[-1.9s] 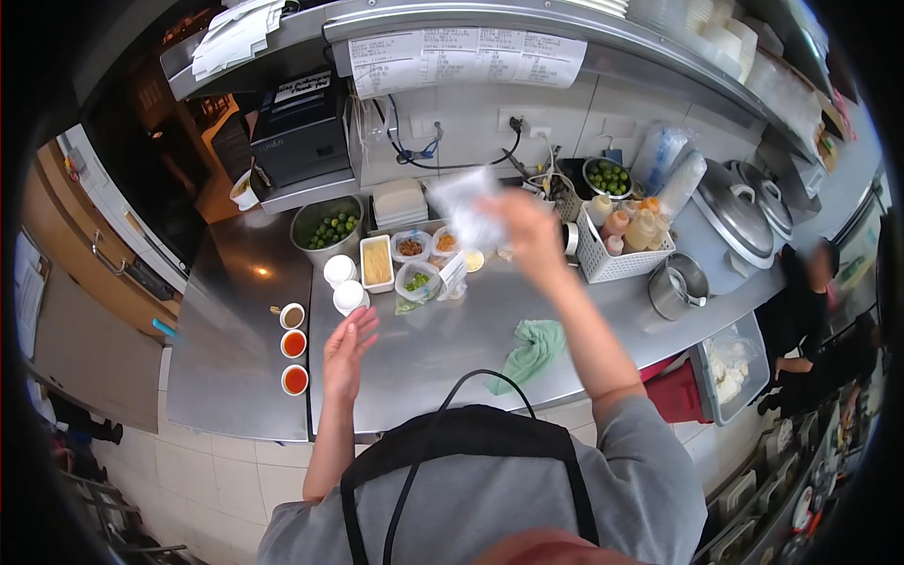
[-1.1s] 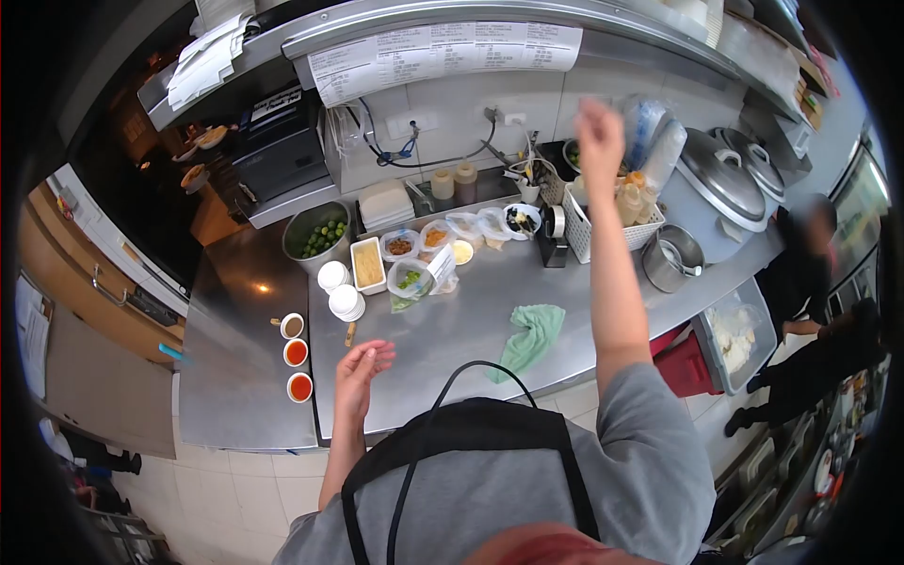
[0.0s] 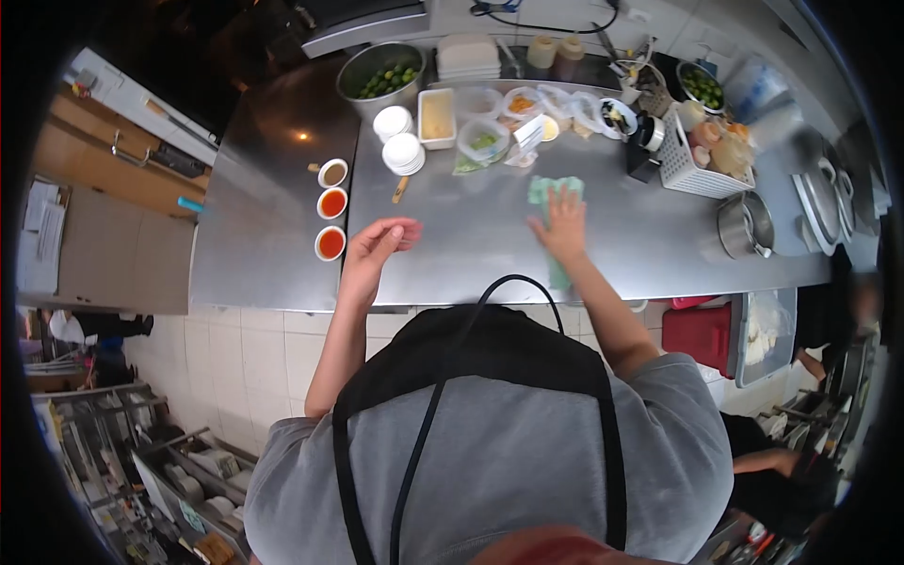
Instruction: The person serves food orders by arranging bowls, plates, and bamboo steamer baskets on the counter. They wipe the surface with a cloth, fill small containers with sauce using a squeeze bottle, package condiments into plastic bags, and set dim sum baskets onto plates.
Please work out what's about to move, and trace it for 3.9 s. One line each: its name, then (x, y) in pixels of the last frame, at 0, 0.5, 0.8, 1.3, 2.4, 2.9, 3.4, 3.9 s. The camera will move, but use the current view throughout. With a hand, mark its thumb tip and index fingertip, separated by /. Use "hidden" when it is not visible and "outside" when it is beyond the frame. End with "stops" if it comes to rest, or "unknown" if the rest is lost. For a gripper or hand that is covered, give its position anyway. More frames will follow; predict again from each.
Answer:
green cleaning cloth: (557, 212) (485, 226) (650, 283) (640, 192) (576, 186) stops
left hand: (398, 228)/(412, 222) (389, 219)/(401, 217) (419, 207)/(431, 208) (509, 194)/(515, 195) (577, 229)/(569, 212) (577, 229)/(567, 212) (574, 239)/(560, 217) (378, 459)/(369, 457)
right hand: (531, 221)/(555, 188) (471, 249)/(477, 215) (659, 280)/(670, 269) (693, 183)/(696, 169) unknown

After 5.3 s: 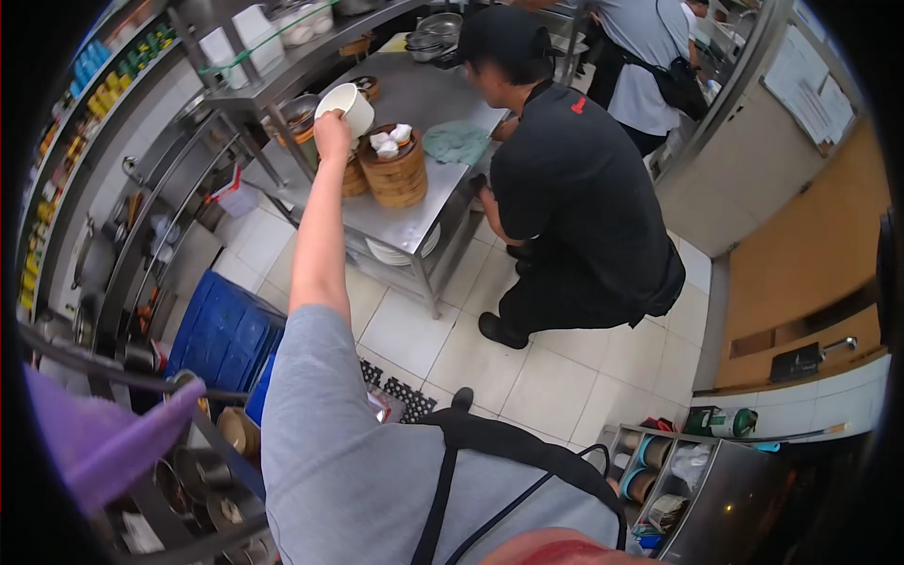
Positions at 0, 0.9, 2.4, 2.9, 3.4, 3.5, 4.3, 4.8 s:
left hand: (343, 118)/(343, 113) (653, 293)/(660, 288) outside outside outside outside outside outside
right hand: (597, 481)/(600, 483) (553, 560)/(557, 561) outside unknown

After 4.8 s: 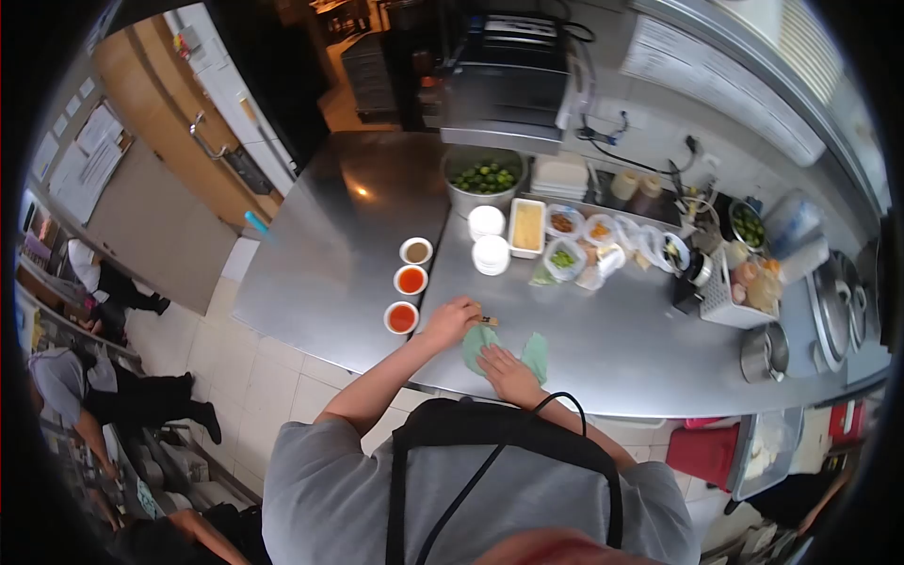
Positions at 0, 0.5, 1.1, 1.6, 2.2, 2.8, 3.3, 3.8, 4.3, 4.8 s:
green cleaning cloth: (501, 353) (713, 412) (669, 364) (644, 335) (642, 317) stops
wooden clothespin: (486, 321) (519, 303) stops
small metal bowl of limes: (747, 225) (747, 225) (747, 225) (747, 225) (747, 225) (719, 219) (725, 223) (734, 221) (746, 213) (749, 229)
left hand: (474, 320)/(477, 313) (518, 309)/(519, 295) (577, 343)/(576, 327) (637, 358)/(647, 341) (688, 297)/(680, 287) (744, 229)/(741, 223) (744, 232)/(739, 225) (744, 227)/(741, 222) (747, 217)/(744, 217) (746, 229)/(743, 229)
right hand: (493, 373)/(486, 355) (706, 429)/(713, 416) (691, 335)/(688, 332) (796, 236)/(794, 234) (757, 218)/(756, 219) (753, 201)/(750, 197) (750, 212)/(747, 203) (753, 209)/(752, 193) (767, 206)/(769, 188) (810, 229)/(819, 215)

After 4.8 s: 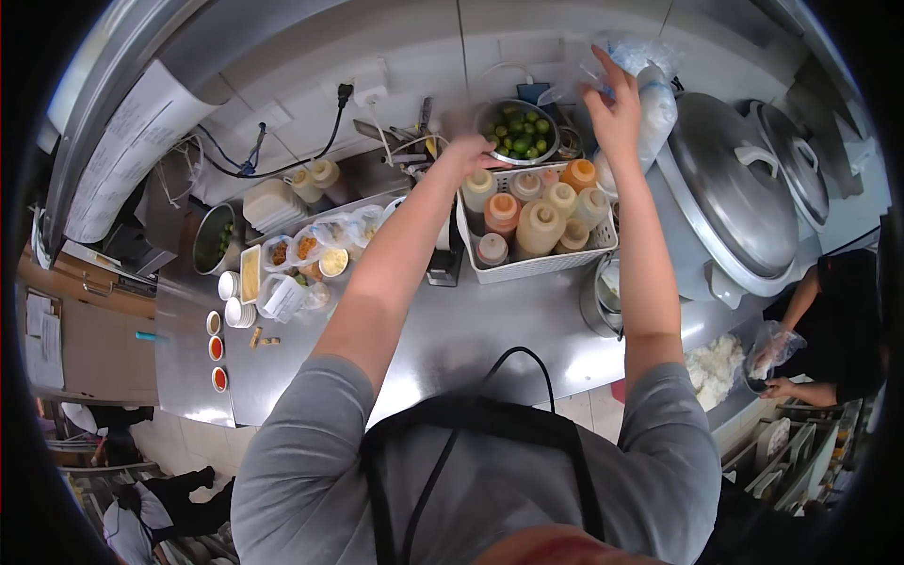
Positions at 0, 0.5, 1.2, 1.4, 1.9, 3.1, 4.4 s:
small clear plastic sauce cup: (593, 78) (508, 207) (339, 356) (303, 352) (326, 349) (328, 327) (328, 329)
orange-capped chili sauce squeeze bottle: (579, 177) (579, 177) (579, 177) (579, 177) (564, 177) (375, 306) (565, 135)
left hand: (497, 140)/(501, 139) (473, 245)/(473, 170) (315, 348)/(332, 327) (285, 352)/(299, 336) (302, 347)/(321, 333) (294, 326)/(321, 309) (297, 331)/(324, 310)
right hand: (587, 87)/(597, 52) (509, 217)/(531, 199) (386, 349)/(396, 305) (576, 212)/(600, 193) (556, 173)/(582, 162) (379, 306)/(330, 304) (545, 139)/(586, 112)

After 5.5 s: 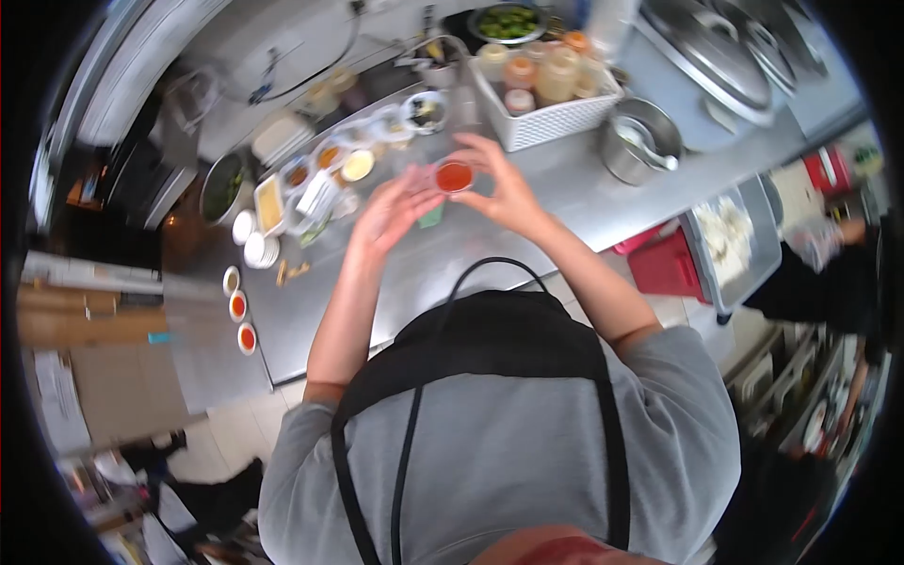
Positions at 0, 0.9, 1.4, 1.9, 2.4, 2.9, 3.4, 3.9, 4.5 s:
small clear plastic sauce cup: (453, 177) (445, 218) (400, 250) (382, 261) (381, 262) (381, 262) (380, 263) (348, 272) (373, 259)
small clear plastic bag: hidden hidden hidden outside outside (348, 203) (273, 330) (350, 266) (379, 250)
left hand: (410, 171)/(433, 168) (440, 217)/(437, 207) (400, 249)/(396, 244) (369, 260)/(355, 250) (394, 240)/(379, 219) (365, 238)/(361, 225) (257, 352)/(253, 335) (390, 279)/(381, 247) (356, 293)/(320, 257)
right hand: (455, 202)/(460, 139) (438, 210)/(441, 208) (564, 21)/outside outside outside (353, 160)/(346, 117) (379, 257)/(376, 240) (360, 266)/(352, 261) (380, 258)/(377, 249)

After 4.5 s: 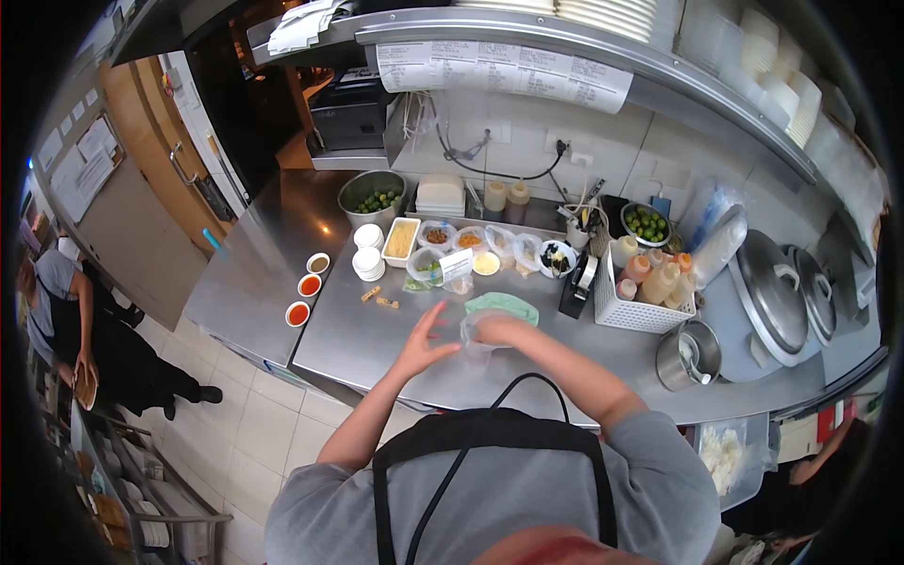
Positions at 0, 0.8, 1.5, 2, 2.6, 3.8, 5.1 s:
small clear plastic sauce cup: (477, 336) (467, 343) (458, 348) hidden hidden hidden (526, 336)
small clear plastic bag: (480, 333) (480, 337) (461, 340) (481, 327) (477, 362) (519, 315) (530, 325)
left hand: (458, 350)/(447, 307) (478, 355)/(479, 344) (477, 361)/(472, 346) (471, 351)/(468, 338) (460, 357)/(464, 351) (517, 318)/(516, 313) (536, 305)/(539, 316)
right hand: (478, 339)/(478, 332) (483, 335)/(485, 316) (469, 349)/(466, 342) (496, 311)/(487, 301) (504, 381)/(508, 382) (524, 309)/(517, 312) (548, 283)/(548, 281)

